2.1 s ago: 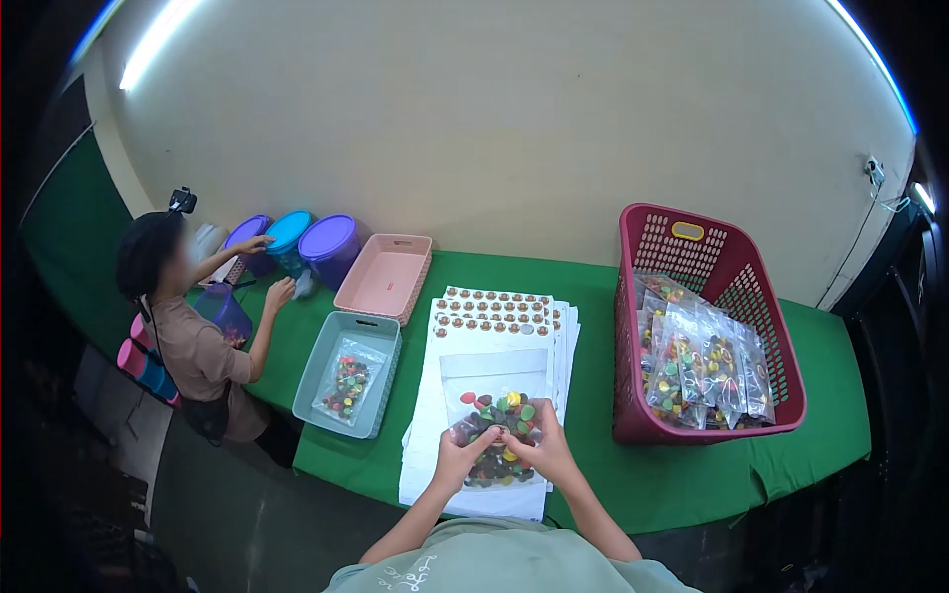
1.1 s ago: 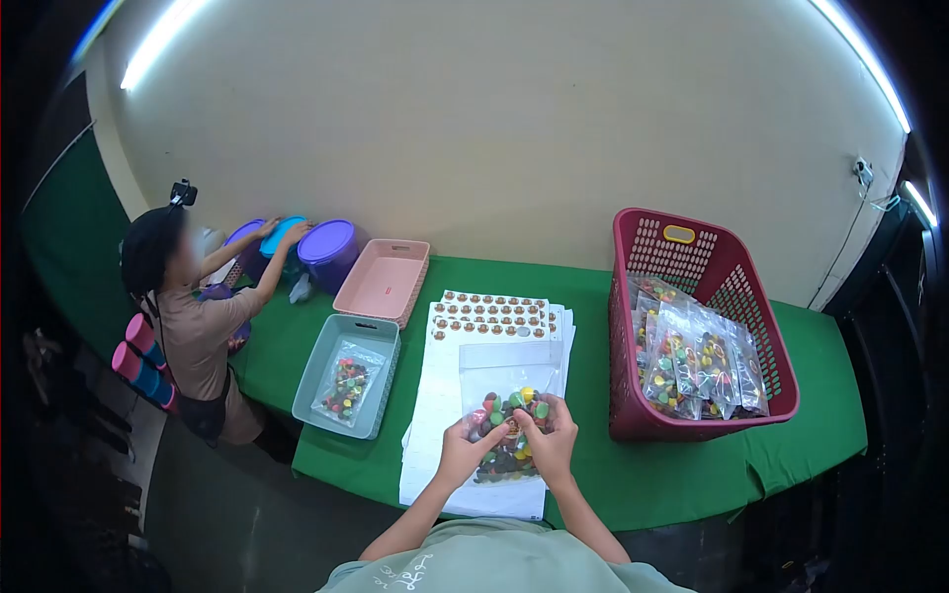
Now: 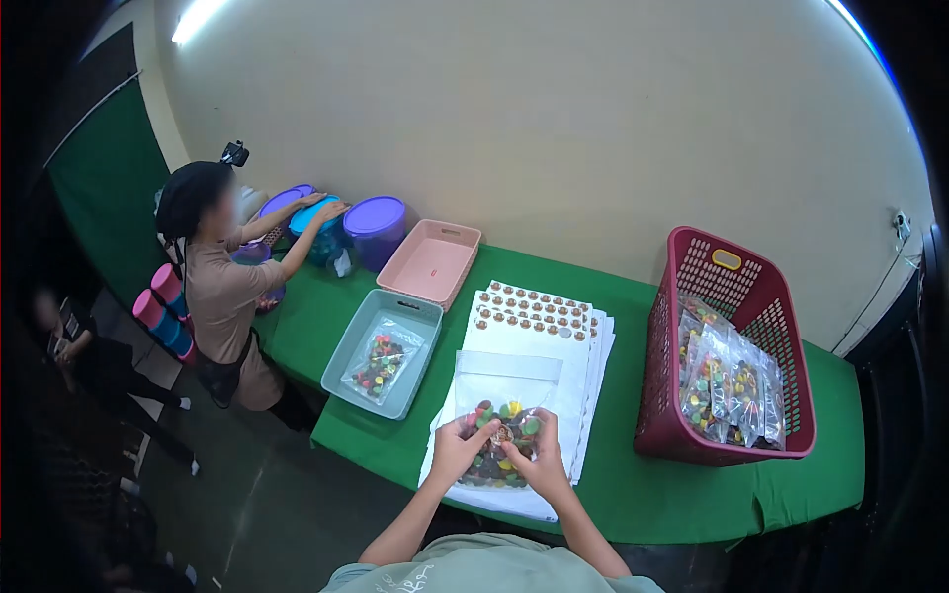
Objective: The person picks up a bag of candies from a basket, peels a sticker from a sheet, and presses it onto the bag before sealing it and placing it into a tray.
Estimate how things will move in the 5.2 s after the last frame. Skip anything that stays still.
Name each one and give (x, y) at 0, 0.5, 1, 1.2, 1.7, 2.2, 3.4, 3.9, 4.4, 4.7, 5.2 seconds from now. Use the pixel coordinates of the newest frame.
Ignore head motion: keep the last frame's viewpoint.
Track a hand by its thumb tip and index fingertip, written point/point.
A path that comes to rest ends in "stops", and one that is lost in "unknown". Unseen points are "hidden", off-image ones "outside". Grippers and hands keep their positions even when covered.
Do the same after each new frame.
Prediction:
clear zip bag of candies: (503, 421) (509, 425) (520, 426) (529, 422) (558, 411) (549, 449) (551, 423) (519, 420) (499, 444) (496, 462) (551, 437)
left hand: (496, 424)/(493, 424) (504, 448)/(495, 420) (519, 430)/(513, 419) (530, 434)/(521, 414) (564, 433)/(559, 406) (572, 426)/(569, 422) (526, 446)/(499, 402) (512, 430)/(516, 420) (503, 454)/(496, 450) (477, 455)/(475, 449) (531, 450)/(520, 412)
right hand: (503, 445)/(531, 414) (518, 430)/(537, 413) (534, 449)/(561, 413) (546, 443)/(570, 411) (582, 420)/(604, 402) (585, 431)/(584, 428) (581, 419)/(576, 416) (531, 443)/(552, 415) (525, 451)/(526, 451) (535, 459)/(543, 457) (607, 416)/(605, 424)

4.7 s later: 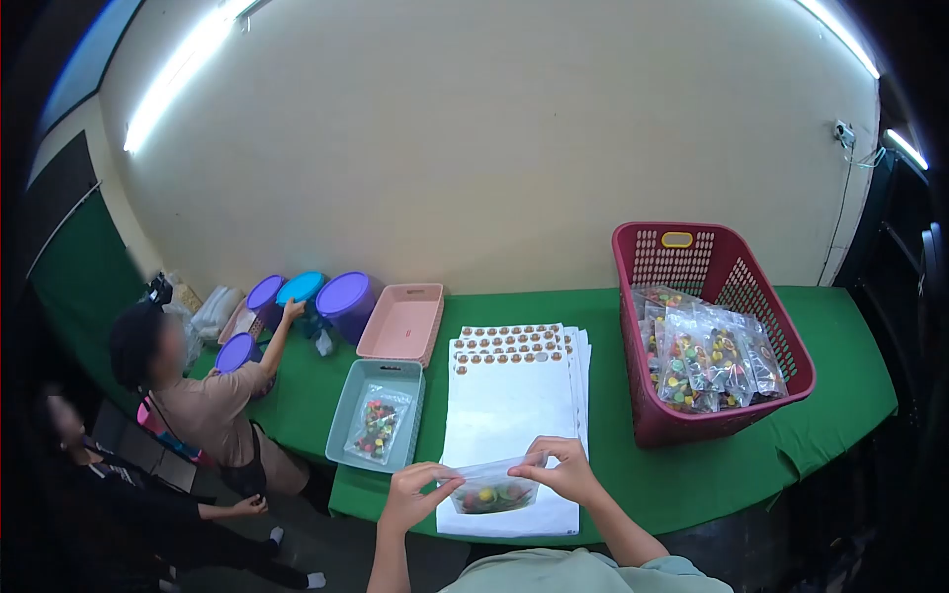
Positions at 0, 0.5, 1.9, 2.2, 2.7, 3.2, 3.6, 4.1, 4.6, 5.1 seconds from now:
clear zip bag of candies: (494, 488) (542, 455) (548, 416) (663, 317) (686, 307) stops
clear zip bag of candies: (378, 424) (378, 424) (378, 424) (378, 424) (378, 424) (378, 424) (378, 424) (380, 429) (368, 399) (369, 408)
left hand: (460, 480)/(456, 475) (514, 467)/(493, 435) (516, 457)/(519, 444) (495, 470)/(501, 460) (465, 479)/(474, 474) (390, 455)/(393, 446) (353, 446)/(352, 440) (378, 438)/(377, 439) (355, 411)/(363, 403) (355, 420)/(371, 421)
right hand: (512, 472)/(521, 469) (576, 420)/(577, 427) (586, 431)/(579, 425) (691, 346)/(688, 341) (704, 356)/(695, 351) (455, 467)/(462, 469) (452, 481)/(466, 479) (454, 481)/(466, 481) (393, 417)/(399, 419) (376, 414)/(381, 420)

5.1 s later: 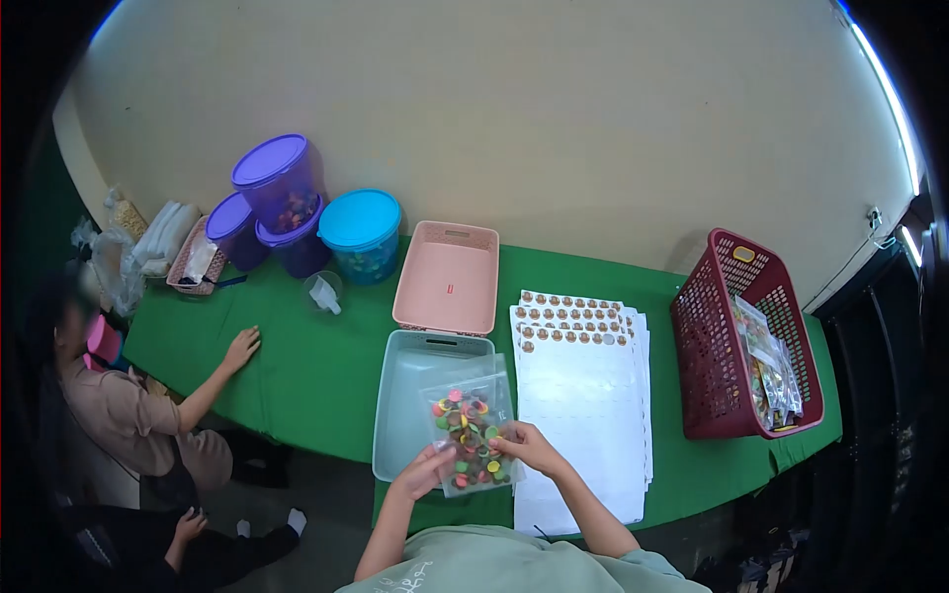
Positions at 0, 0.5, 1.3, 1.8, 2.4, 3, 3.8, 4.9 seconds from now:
clear zip bag of candies: (470, 427) (428, 416) (411, 394) (408, 395) (411, 398) (442, 413) (591, 441) (690, 451)
small round brown sticker: (528, 347) (528, 347) (528, 347) (526, 345) (555, 335) (558, 428) (605, 452) (699, 456)
left hand: (451, 445)/(464, 438) (434, 429)/(429, 421) (391, 400)/(416, 397) (390, 397)/(413, 397) (397, 403)/(417, 404) (440, 431)/(440, 415) (582, 455)/(575, 444) (691, 465)/(680, 460)
right hand: (492, 439)/(493, 444) (506, 371)/(501, 377) (527, 350)/(531, 350) (531, 353)/(532, 352) (549, 345)/(547, 344) (559, 435)/(561, 426) (610, 455)/(619, 450) (701, 457)/(717, 446)

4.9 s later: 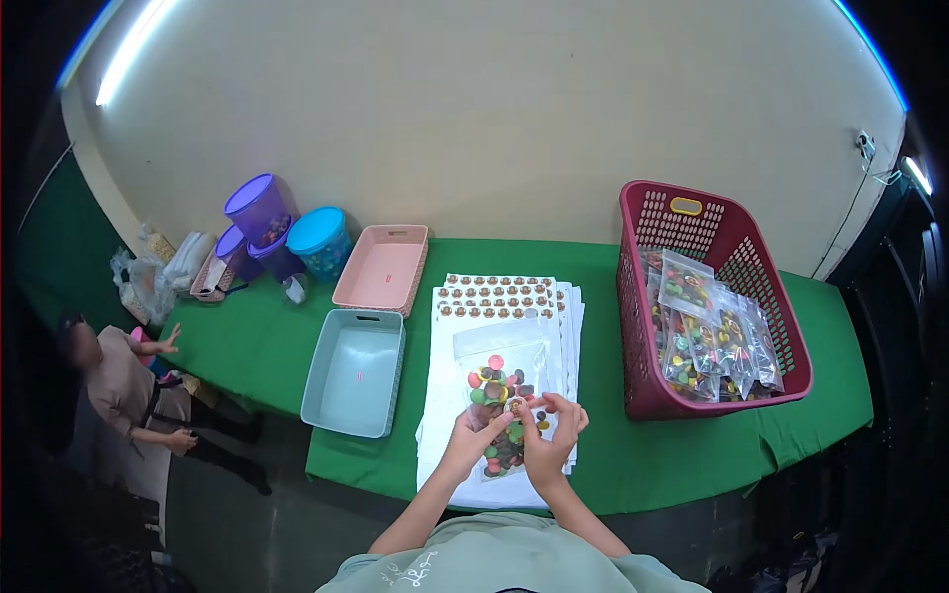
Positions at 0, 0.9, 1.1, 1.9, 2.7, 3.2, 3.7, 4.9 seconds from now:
clear zip bag of candies: (501, 397) (534, 380) (533, 385) (519, 408) (509, 421) (500, 430) (520, 433) (436, 396)
small round brown sticker: (516, 406) (533, 395) (536, 401) (518, 420) (512, 435) (502, 449) (521, 451) (433, 409)
left hand: (508, 417)/(506, 412) (534, 394)/(530, 383) (534, 405)/(531, 395) (516, 432)/(510, 398) (506, 445)/(506, 422) (498, 450)/(496, 443) (518, 442)/(514, 437) (429, 410)/(432, 407)
right hand: (525, 410)/(544, 398) (545, 396)/(571, 373) (550, 390)/(563, 376) (532, 415)/(545, 400) (516, 445)/(536, 412) (509, 447)/(526, 425) (526, 437)/(550, 426) (436, 405)/(463, 380)

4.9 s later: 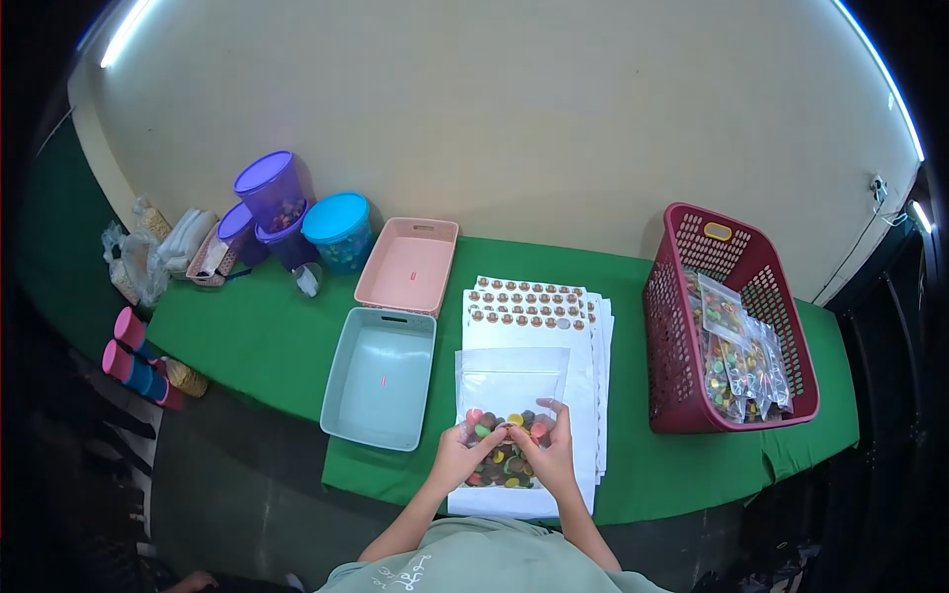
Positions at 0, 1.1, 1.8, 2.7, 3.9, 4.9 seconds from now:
clear zip bag of candies: (509, 420) (408, 406) (391, 385) (401, 394) (407, 411) (529, 465)
small round brown sticker: (506, 433) (404, 420) (389, 398) hidden hidden hidden
left hand: (500, 434)/(500, 430) (403, 425)/(405, 415) (377, 386)/(385, 389) (404, 389)/(406, 385) (421, 451)/(382, 378) (507, 428)/(507, 427)
right hand: (512, 430)/(538, 403) (401, 417)/(435, 394) (387, 390)/(412, 377) (413, 399)/(419, 379) (418, 425)/(422, 423) (577, 466)/(586, 463)

